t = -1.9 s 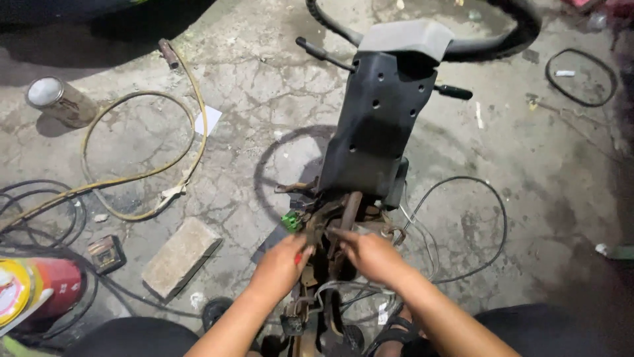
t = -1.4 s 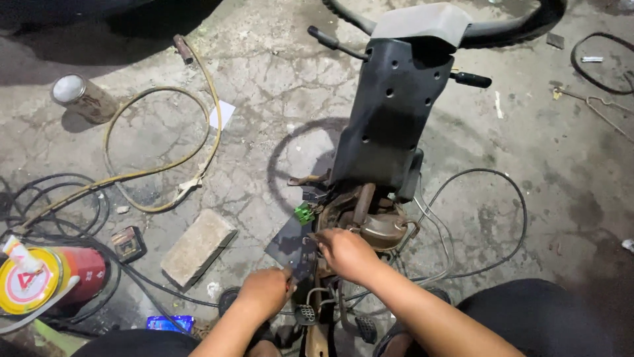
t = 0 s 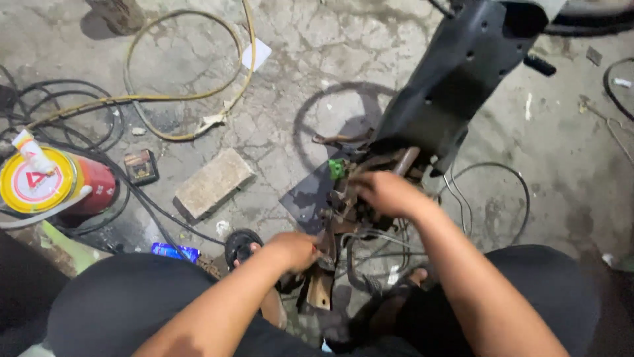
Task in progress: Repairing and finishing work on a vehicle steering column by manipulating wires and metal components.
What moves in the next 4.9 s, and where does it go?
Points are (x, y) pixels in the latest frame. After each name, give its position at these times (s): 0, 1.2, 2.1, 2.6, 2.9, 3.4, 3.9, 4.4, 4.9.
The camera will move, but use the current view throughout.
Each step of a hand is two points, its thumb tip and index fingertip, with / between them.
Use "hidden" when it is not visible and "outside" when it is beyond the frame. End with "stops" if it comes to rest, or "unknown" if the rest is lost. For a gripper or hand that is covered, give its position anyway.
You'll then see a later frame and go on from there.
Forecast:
left hand: (319, 254)/(313, 250) (296, 275)/(321, 258) (314, 279)/(329, 262) (312, 252)/(316, 241) (320, 263)/(317, 257) (320, 265)/(316, 259) (320, 267)/(317, 260) (317, 270)/(314, 266) (311, 264)/(310, 258)
right hand: (356, 190)/(354, 184) (352, 267)/(332, 249) (355, 265)/(332, 244) (349, 265)/(332, 252) (347, 265)/(333, 251) (350, 262)/(337, 244) (347, 266)/(334, 252) (353, 262)/(337, 248) (349, 261)/(341, 254)

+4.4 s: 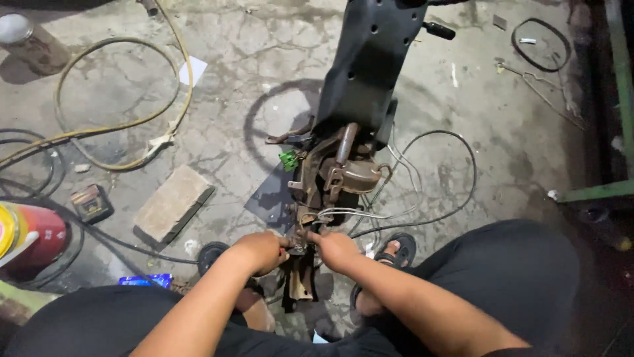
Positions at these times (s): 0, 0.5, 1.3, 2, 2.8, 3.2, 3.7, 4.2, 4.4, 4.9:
left hand: (287, 255)/(285, 253) (281, 251)/(281, 248) (286, 255)/(295, 244) (282, 251)/(292, 248) (288, 254)/(299, 245) (290, 256)/(300, 247) (286, 256)/(301, 245) (285, 255)/(277, 253) (290, 253)/(282, 251) (296, 250)/(284, 251)
right hand: (322, 241)/(305, 233) (322, 244)/(313, 240) (316, 249)/(302, 247) (319, 252)/(297, 238) (322, 252)/(298, 237) (322, 246)/(314, 243) (317, 244)/(295, 228) (319, 248)/(322, 251) (327, 257)/(306, 234) (316, 245)/(305, 237)

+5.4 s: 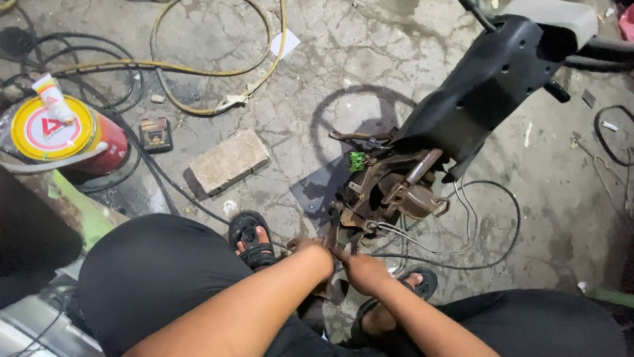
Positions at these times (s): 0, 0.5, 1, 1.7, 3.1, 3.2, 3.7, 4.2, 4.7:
left hand: (320, 273)/(322, 259) (293, 276)/(284, 277) (290, 267)/(281, 275) (292, 264)/(285, 273) (325, 262)/(338, 243) (326, 261)/(338, 242) (333, 263)/(339, 243) stops
right hand: (354, 265)/(331, 248) (346, 278)/(333, 264) (390, 252)/(389, 244) (392, 251)/(391, 245) (375, 233)/(378, 233) (375, 236)/(376, 231) (374, 232)/(382, 223) (378, 226)/(376, 218) (378, 227)/(382, 219)

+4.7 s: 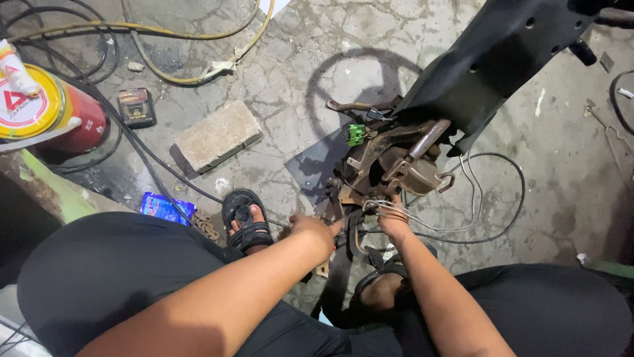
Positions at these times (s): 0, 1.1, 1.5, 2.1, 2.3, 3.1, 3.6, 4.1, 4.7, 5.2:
small red-handled tool: hidden hidden hidden hidden hidden hidden hidden hidden (323, 248) (311, 236)
left hand: (328, 249)/(338, 225) (347, 235)/(334, 228) (313, 260)/(336, 227) (322, 259)/(332, 231) (295, 254)/(319, 232) (325, 208)/(325, 202) (330, 250)/(328, 241) (319, 252)/(322, 245) (322, 257)/(322, 247) (309, 247)/(328, 249)
right hand: (377, 203)/(381, 196) (338, 227)/(347, 220) (347, 233)/(340, 224) (352, 232)/(334, 210) (351, 233)/(336, 223) (356, 226)/(352, 224) (353, 225)/(344, 219) (349, 233)/(342, 222) (344, 241)/(342, 231) (335, 239)/(331, 241)

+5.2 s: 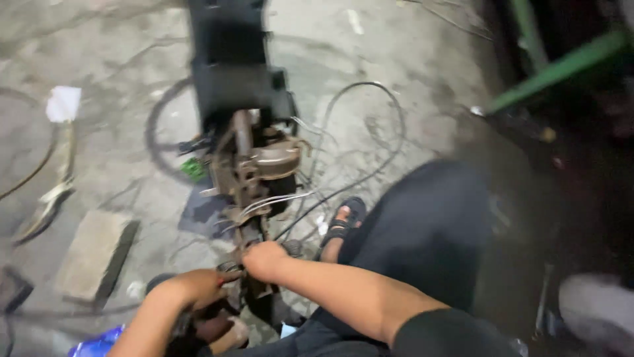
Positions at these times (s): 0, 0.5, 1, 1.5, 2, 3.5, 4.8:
small red-handled tool: (220, 282) (215, 282) (223, 285) (227, 297) hidden hidden hidden
left hand: (223, 292)/(247, 278) (227, 289)/(238, 277) (229, 295)/(244, 261) (221, 307)/(240, 265) (215, 299)/(239, 262) (218, 320)/(245, 276) (232, 319)/(250, 282)
right hand: (253, 264)/(254, 266) (249, 258)/(243, 260) (255, 258)/(239, 256) (260, 250)/(256, 251) (261, 252)/(263, 254) (255, 242)/(250, 235) (251, 252)/(245, 250)

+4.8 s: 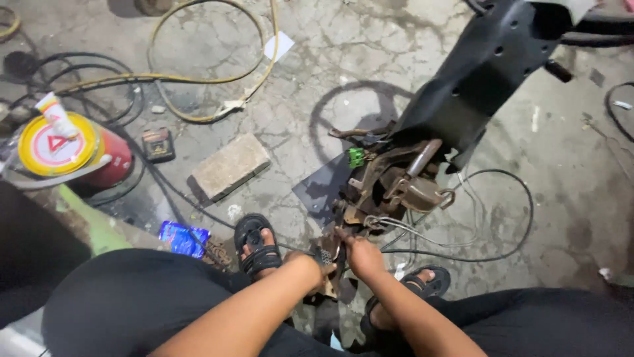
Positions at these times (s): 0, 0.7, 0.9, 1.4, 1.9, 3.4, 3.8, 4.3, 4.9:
bent silver metal lines: (448, 245) (448, 245) (448, 245) (448, 245) (448, 245) (448, 236) (450, 232) (449, 239) (449, 231)
left hand: (310, 288)/(335, 268) (305, 282)/(336, 262) (320, 285)/(335, 259) (307, 276)/(343, 255) (331, 269)/(344, 243) (332, 277)/(337, 241) (333, 289)/(330, 252) (313, 288)/(325, 260) (314, 288)/(331, 261)
right hand: (349, 244)/(342, 238) (350, 251)/(348, 245) (352, 253)/(345, 245) (380, 256)/(368, 242) (376, 243)/(378, 237) (363, 256)/(351, 245) (355, 245)/(339, 241) (368, 241)/(359, 246) (368, 225)/(355, 211)

